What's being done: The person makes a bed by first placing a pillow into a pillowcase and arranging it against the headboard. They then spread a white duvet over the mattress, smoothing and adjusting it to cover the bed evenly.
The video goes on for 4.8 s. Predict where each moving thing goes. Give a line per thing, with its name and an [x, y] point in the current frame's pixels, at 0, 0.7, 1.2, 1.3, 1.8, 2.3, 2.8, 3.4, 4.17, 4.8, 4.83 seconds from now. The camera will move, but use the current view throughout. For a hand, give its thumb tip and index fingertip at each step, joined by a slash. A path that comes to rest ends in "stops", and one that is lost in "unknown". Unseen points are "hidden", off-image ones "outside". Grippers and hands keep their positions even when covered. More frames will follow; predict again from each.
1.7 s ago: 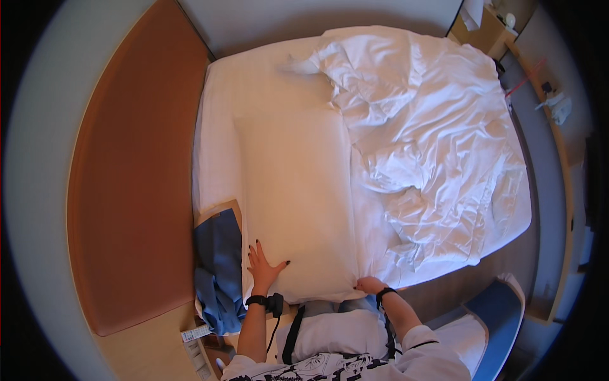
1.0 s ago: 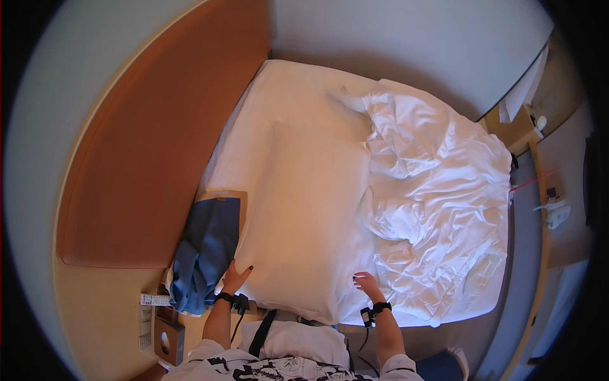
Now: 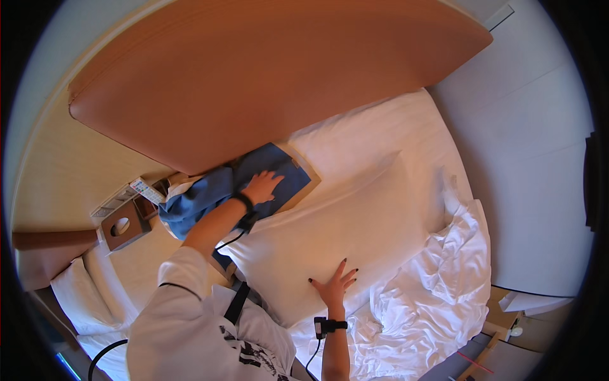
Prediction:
white pillow: [328, 243] [338, 244] [332, 235] [336, 233] [332, 237] [336, 237] [338, 236] [378, 157] [357, 156] [359, 161] [357, 162]
blue bed runner with tan trim: [238, 193] [230, 198] [201, 201] [212, 194] stops
left hand: [271, 201]/[282, 178] [289, 186]/[296, 180] [232, 220]/[235, 213] [245, 215]/[247, 207] [234, 262]/[228, 251] [256, 270]/[253, 263] [264, 257]/[265, 250] [305, 182]/[311, 174] [293, 159]/[294, 140] [304, 160]/[302, 140] [308, 160]/[308, 139]
right hand: [314, 282]/[349, 263] [317, 284]/[349, 264] [313, 279]/[345, 260] [313, 279]/[345, 261] [357, 291]/[366, 292] [369, 271]/[365, 267] [376, 259]/[372, 252] [430, 173]/[425, 168] [343, 219]/[348, 218] [335, 233]/[336, 233] [332, 236]/[333, 236]

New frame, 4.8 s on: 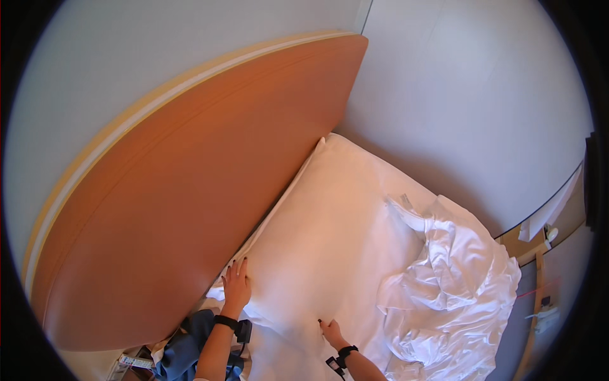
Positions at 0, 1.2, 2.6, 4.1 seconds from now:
left hand: [254, 280]/[243, 261] [252, 267]/[241, 259] [236, 299]/[224, 282] [293, 300]/[288, 271]
right hand: [321, 324]/[323, 323] [327, 282]/[332, 275] [302, 320]/[310, 312] [314, 304]/[339, 288]

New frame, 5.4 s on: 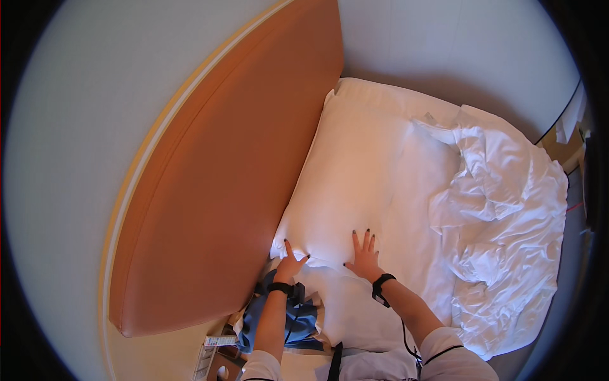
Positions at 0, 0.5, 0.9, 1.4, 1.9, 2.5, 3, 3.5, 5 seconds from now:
white pillow: [341, 186] [341, 180] [348, 173] [349, 184] [351, 173] stops
left hand: [305, 257]/[286, 242] [339, 220]/[322, 194] [342, 228]/[326, 202] [334, 258]/[319, 229] [323, 303]/[317, 292] [351, 324]/[348, 320] [385, 330]/[382, 327] [422, 338]/[419, 334] [507, 336]/[508, 319]
right hand: [346, 264]/[355, 233] [348, 231]/[357, 206] [344, 234]/[355, 206] [349, 274]/[349, 246] [400, 320]/[402, 319] [430, 369]/[429, 366] outside outside unknown

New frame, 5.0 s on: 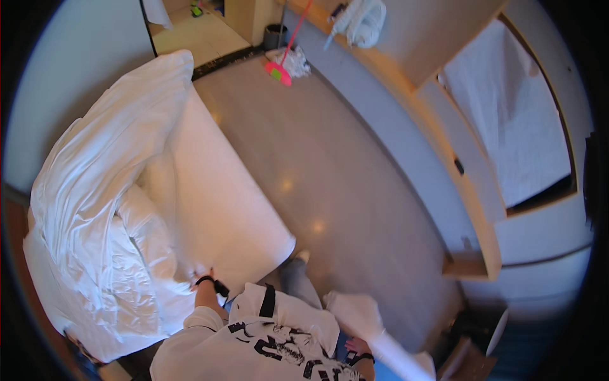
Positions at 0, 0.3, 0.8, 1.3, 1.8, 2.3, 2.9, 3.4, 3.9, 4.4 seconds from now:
left hand: [224, 283]/[209, 264] [244, 265]/[223, 255] [250, 208]/[230, 208] [244, 90]/[231, 82] [171, 83]/[153, 84] [160, 85]/[150, 109] [157, 87]/[154, 106] [197, 75]/[201, 81] [209, 67]/[210, 71] [138, 92]/[144, 103]
right hand: [354, 337]/[351, 337] [377, 264]/[375, 261] [381, 228]/[376, 221] [336, 113]/[334, 118] [285, 67]/[285, 67] [201, 37]/[201, 41] [146, 64]/[145, 69] [134, 83]/[136, 84] [112, 98]/[104, 105] [119, 115]/[110, 133]

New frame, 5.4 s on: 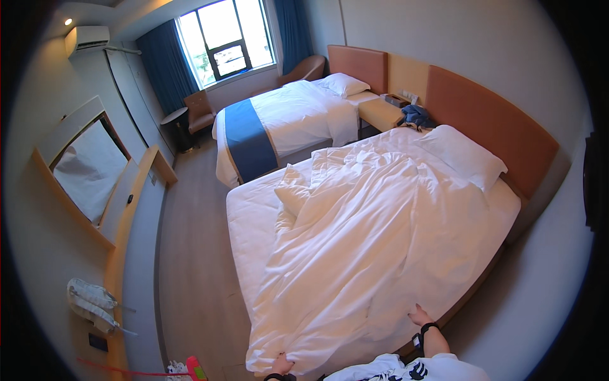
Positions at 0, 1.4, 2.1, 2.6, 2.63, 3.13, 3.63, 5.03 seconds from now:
left hand: [293, 362]/[286, 354] [357, 321]/[334, 320] [459, 218]/[446, 212] [489, 192]/[484, 178] [490, 190]/[485, 177] [487, 191]/[483, 178] [487, 193]/[482, 180] [484, 203]/[478, 198]
right hand: [407, 315]/[417, 303] [464, 267]/[462, 269] [496, 228]/[493, 229] [491, 178]/[492, 171] [491, 176]/[492, 169] [487, 172]/[488, 164] [488, 174]/[489, 167] [493, 188]/[491, 179]

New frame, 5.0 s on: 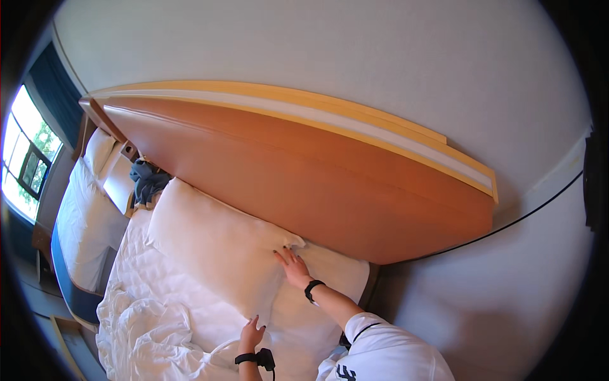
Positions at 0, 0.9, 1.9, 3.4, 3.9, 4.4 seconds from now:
white pillow: [221, 243] [207, 255] [207, 255] hidden hidden hidden
left hand: [265, 329]/[257, 317] outside outside outside unknown
right hand: [289, 271]/[279, 255] [334, 315]/[334, 301] outside outside outside outside

